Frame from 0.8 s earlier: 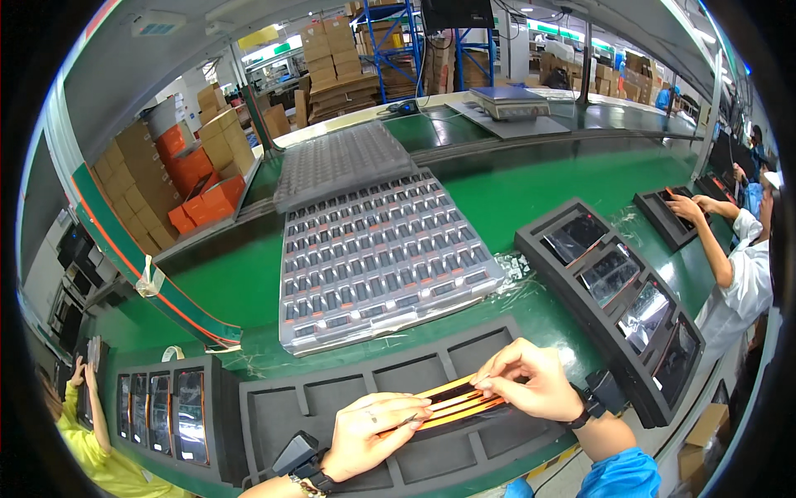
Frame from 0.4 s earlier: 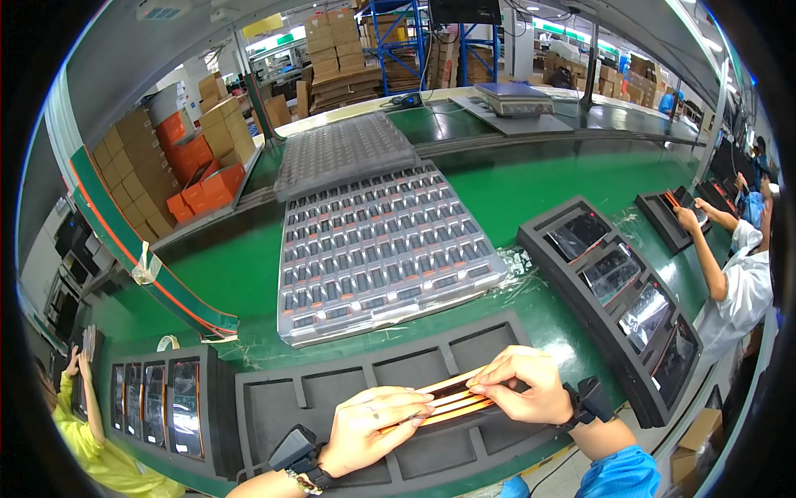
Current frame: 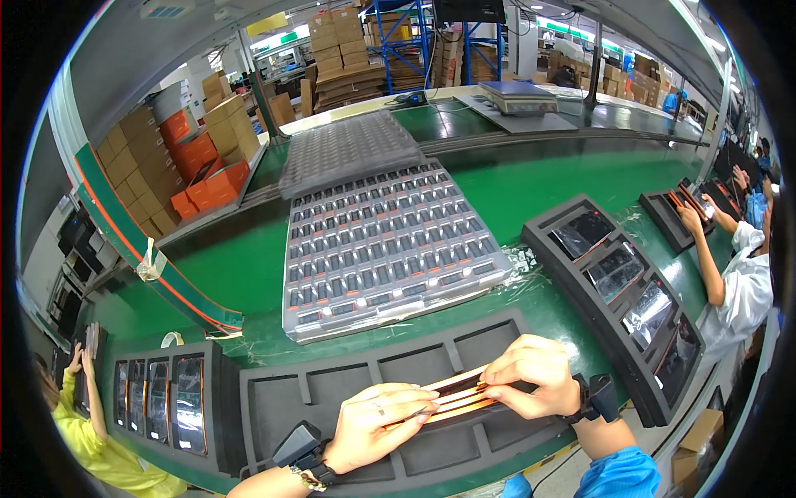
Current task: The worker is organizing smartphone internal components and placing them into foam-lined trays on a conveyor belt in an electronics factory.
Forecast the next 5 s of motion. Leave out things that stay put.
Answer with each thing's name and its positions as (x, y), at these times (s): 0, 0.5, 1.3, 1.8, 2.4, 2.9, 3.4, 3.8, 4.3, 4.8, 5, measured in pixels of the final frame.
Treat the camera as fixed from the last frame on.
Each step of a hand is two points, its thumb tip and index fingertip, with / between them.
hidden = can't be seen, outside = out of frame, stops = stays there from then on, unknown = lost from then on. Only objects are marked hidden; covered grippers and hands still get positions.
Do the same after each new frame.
right hand: (486, 388)/(493, 384) (490, 387)/(492, 386) (480, 383)/(487, 385) (471, 394)/(470, 385) (494, 353)/(491, 340) (490, 367)/(482, 344) (493, 390)/(497, 384) (498, 395)/(504, 392) (505, 408)/(511, 394) (493, 419)/(502, 405) (494, 416)/(507, 404)

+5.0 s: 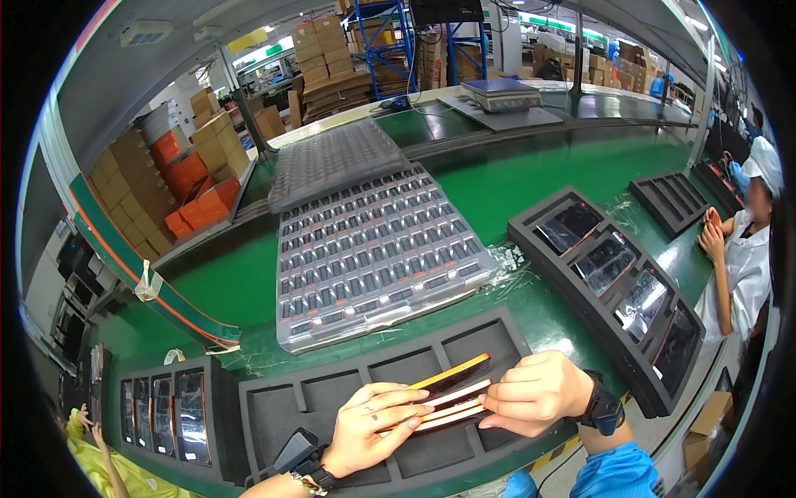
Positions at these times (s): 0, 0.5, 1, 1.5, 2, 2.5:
left hand: (418, 419)/(429, 410) (420, 421)/(430, 410) (414, 411)/(424, 400) (425, 430)/(436, 416) (426, 422)/(431, 412) (409, 407)/(418, 397)
right hand: (484, 417)/(497, 404) (488, 417)/(492, 404) (483, 414)/(490, 394) (450, 435)/(431, 432) (452, 413)/(453, 406) (494, 360)/(506, 338)

